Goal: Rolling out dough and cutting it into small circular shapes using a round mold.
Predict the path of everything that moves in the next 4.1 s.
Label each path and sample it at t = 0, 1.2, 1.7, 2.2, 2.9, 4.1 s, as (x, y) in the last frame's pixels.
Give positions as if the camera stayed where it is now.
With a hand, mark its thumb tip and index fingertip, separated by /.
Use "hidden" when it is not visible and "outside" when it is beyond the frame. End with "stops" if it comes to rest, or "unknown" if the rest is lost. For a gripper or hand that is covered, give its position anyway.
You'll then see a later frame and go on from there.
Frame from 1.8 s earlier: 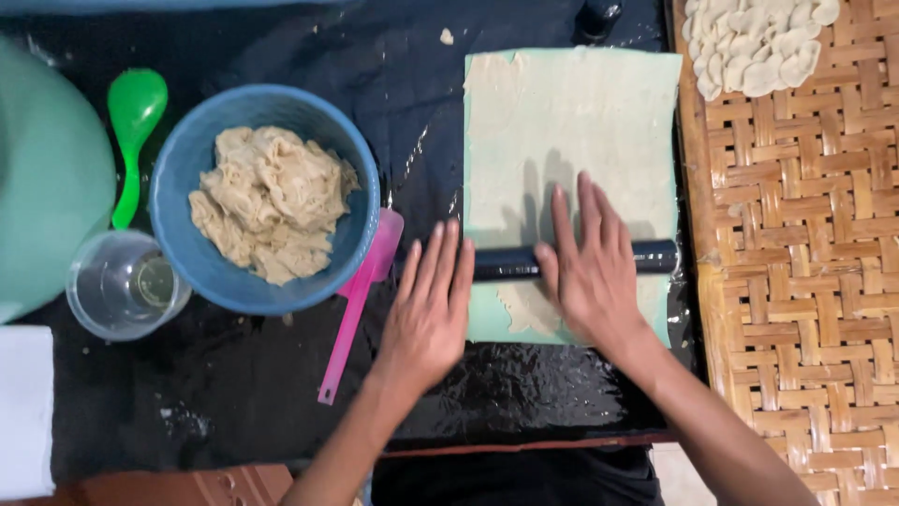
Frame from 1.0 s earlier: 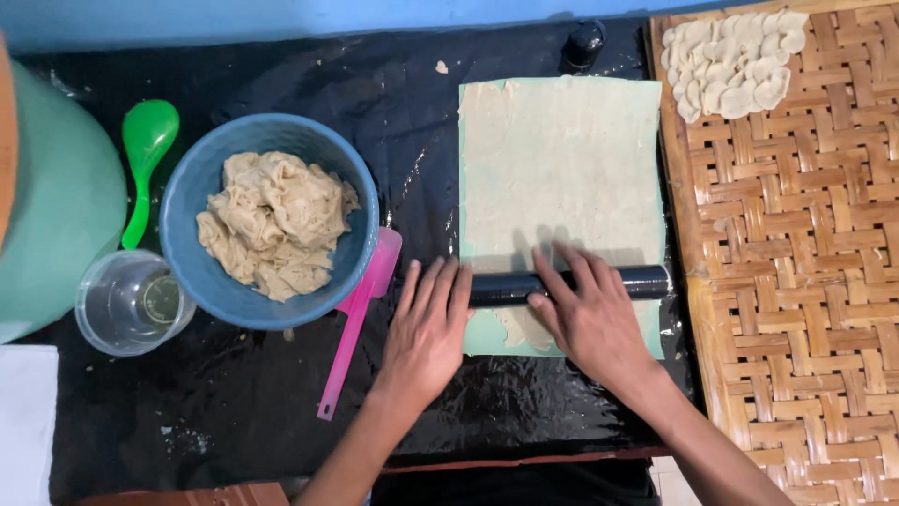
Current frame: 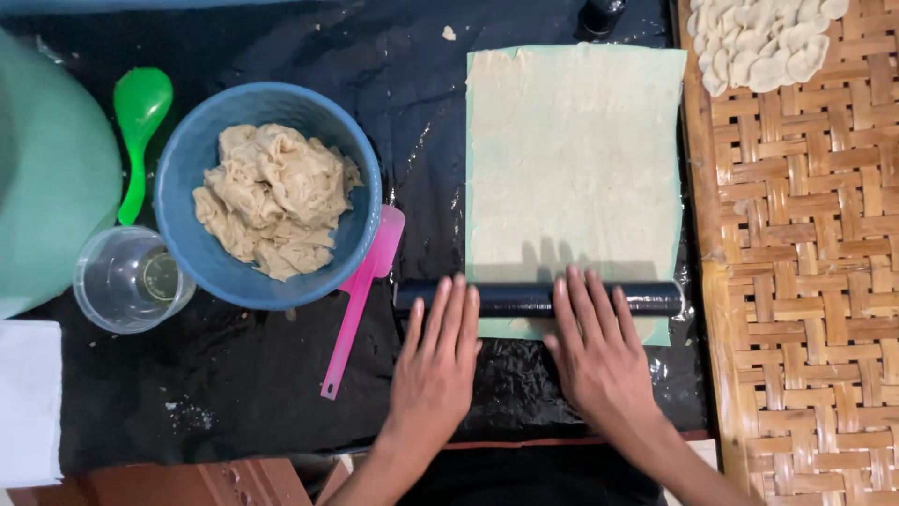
black rolling pin: (538, 299) (541, 226) (538, 220) (539, 223) (542, 225) (548, 233)
pink spatula: (360, 294) (370, 284) (305, 272) (276, 243) (301, 237) (307, 238)
blue bowl of dough: (268, 195) (268, 195) (268, 195) (268, 195) (285, 202) (294, 199)
left hand: (477, 346)/(467, 289) (381, 319)/(357, 299) (291, 318)/(287, 305) (298, 230)/(303, 242) (317, 214)/(313, 224) (328, 224)/(321, 228)
right hand: (548, 336)/(563, 280) (567, 182)/(578, 151) (560, 174)/(572, 148) (560, 182)/(571, 154) (559, 183)/(571, 156) (400, 197)/(409, 142)

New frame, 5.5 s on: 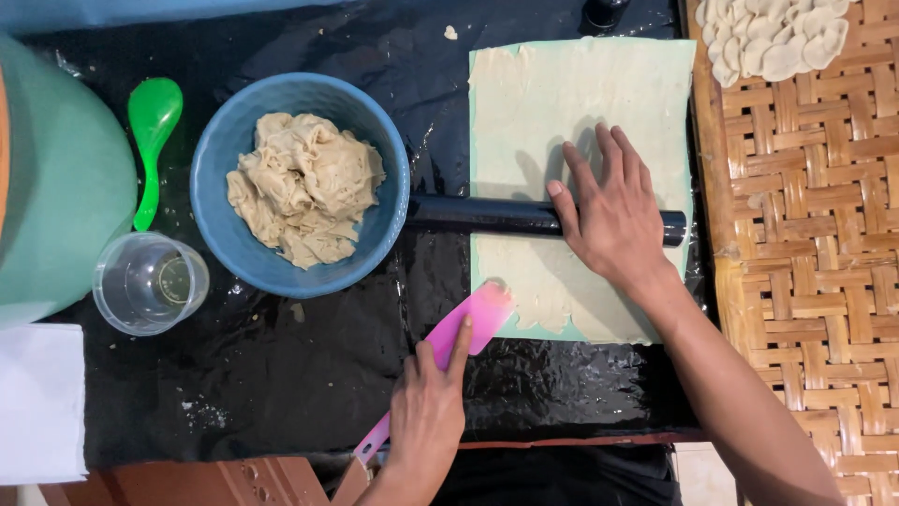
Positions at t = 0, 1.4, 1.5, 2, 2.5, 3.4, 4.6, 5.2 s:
black rolling pin: (545, 219) (546, 223) (549, 230) (556, 232) (560, 264) (542, 224) (555, 284) (546, 229)
pink spatula: (438, 357) (424, 364) (408, 349) (366, 318) stops
left hand: (435, 385)/(462, 316) (436, 375)/(468, 310) (412, 370)/(439, 295) (492, 348)/(473, 343) (504, 310)/(485, 304) (489, 251)/(486, 201) (476, 312)/(479, 271) (494, 209)/(471, 148)
right hand: (553, 188)/(569, 145) (554, 197)/(569, 161) (546, 212)/(569, 168) (552, 257)/(566, 206) (564, 290)/(569, 239) (563, 147)/(583, 112) (552, 310)/(570, 244) (547, 186)/(569, 126)

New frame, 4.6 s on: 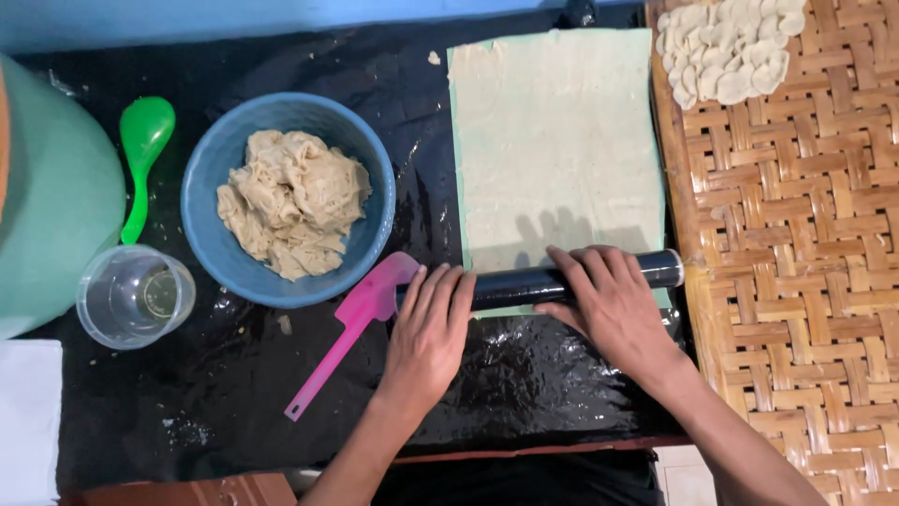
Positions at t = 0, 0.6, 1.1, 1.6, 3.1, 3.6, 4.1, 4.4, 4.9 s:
black rolling pin: (541, 284) (532, 232) (536, 270) (541, 198) (543, 291) (547, 267) (541, 248) (546, 291) (527, 258)
left hand: (465, 312)/(468, 271) (482, 211)/(459, 152) (490, 291)/(459, 235) (485, 149)/(452, 94) (489, 282)/(456, 229) (490, 239)/(457, 183) (488, 202)/(455, 148) (504, 305)/(474, 243) (471, 274)/(469, 228)
right hand: (538, 309)/(556, 245) (533, 189)/(553, 131) (540, 272)/(561, 211) (549, 121)/(577, 74) (563, 264)/(590, 204) (573, 216)/(604, 161) (569, 188)/(602, 138) (547, 306)/(599, 225) (531, 290)/(556, 215)

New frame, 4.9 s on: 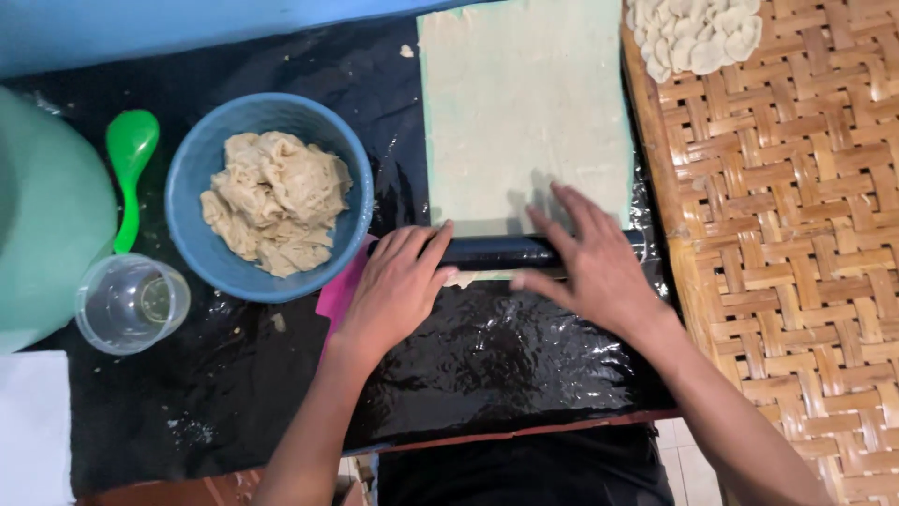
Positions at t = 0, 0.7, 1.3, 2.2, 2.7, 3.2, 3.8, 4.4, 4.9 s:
black rolling pin: (508, 253) (512, 271) (515, 326) (519, 324) (520, 317) (512, 327) (519, 336) (528, 337) (550, 329)
pink spatula: (336, 312) (336, 312) (340, 314) (434, 278) (431, 281) (408, 281) (386, 291) (503, 267) (520, 270)
left hand: (453, 272)/(449, 227) (455, 291)/(425, 235) (353, 327)/(318, 302) (448, 285)/(460, 274) (441, 293)/(455, 277) (418, 293)/(431, 278) (410, 294)/(412, 288) (506, 281)/(519, 266) (520, 286)/(532, 269)
right hand: (515, 284)/(536, 207) (542, 270)/(567, 218) (549, 358)/(567, 324) (521, 349)/(549, 286) (517, 341)/(543, 280) (512, 350)/(537, 280) (521, 352)/(542, 286) (532, 350)/(564, 299) (554, 347)/(627, 279)

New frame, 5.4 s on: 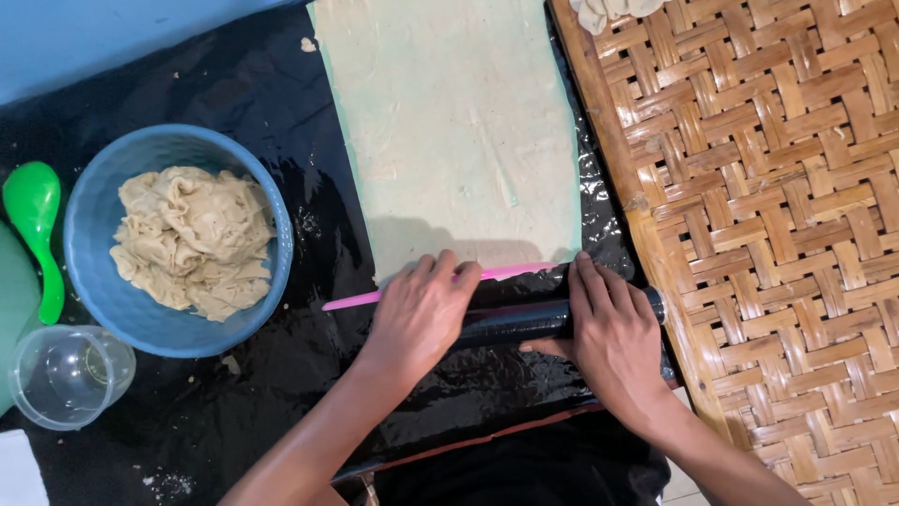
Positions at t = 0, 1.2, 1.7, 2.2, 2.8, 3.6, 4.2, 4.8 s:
pink spatula: (441, 285) (456, 276) (387, 292) (432, 273) (366, 308) (327, 330) (328, 324) (324, 363)
left hand: (445, 290)/(462, 271) (462, 286)/(477, 267) (405, 301)/(414, 291) (443, 285)/(456, 267) (383, 320)/(397, 299) (340, 335)/(343, 312) (336, 334)/(346, 304) (338, 346)/(327, 361)
right hand: (527, 345)/(581, 268) (528, 344)/(577, 271) (531, 340)/(579, 264) (530, 341)/(578, 266) (529, 343)/(576, 267) (530, 344)/(577, 266) (527, 342)/(579, 267) (540, 347)/(560, 284)

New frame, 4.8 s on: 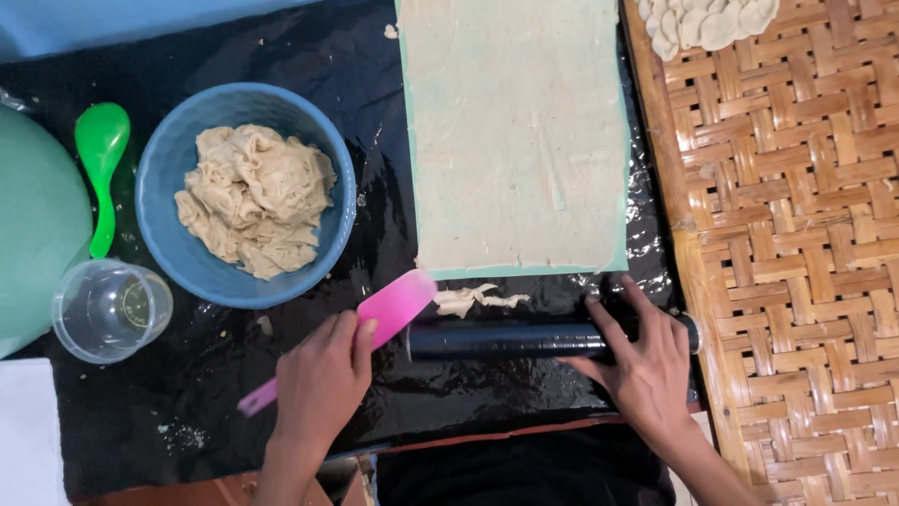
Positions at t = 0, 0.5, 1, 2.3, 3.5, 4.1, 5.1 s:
black rolling pin: (553, 340) (555, 353) (554, 353) (415, 227) (386, 211) stops
pink spatula: (346, 342) (399, 330) (425, 323) (277, 260) stops
green mat with rolled dough sheet: (515, 124) (515, 124) (515, 124) (515, 124) (571, 246) (582, 289) (582, 289)
small black round mold: hidden hidden outside outside (565, 65) (451, 201) (430, 184)
dough trimmings: (472, 299) (492, 296) (497, 280) hidden hidden hidden hidden
left hand: (370, 324)/(355, 337) (440, 306)/(424, 320) (439, 309)/(440, 300) (433, 285)/(413, 262) (481, 289)/(465, 307) (440, 182)/(441, 157) (440, 191)/(439, 151)
right hand: (565, 356)/(595, 296) (573, 364)/(589, 310) (576, 361)/(594, 310) (474, 293)/(474, 279) (557, 49)/(561, 56) (490, 194)/(508, 134) (461, 184)/(479, 145)

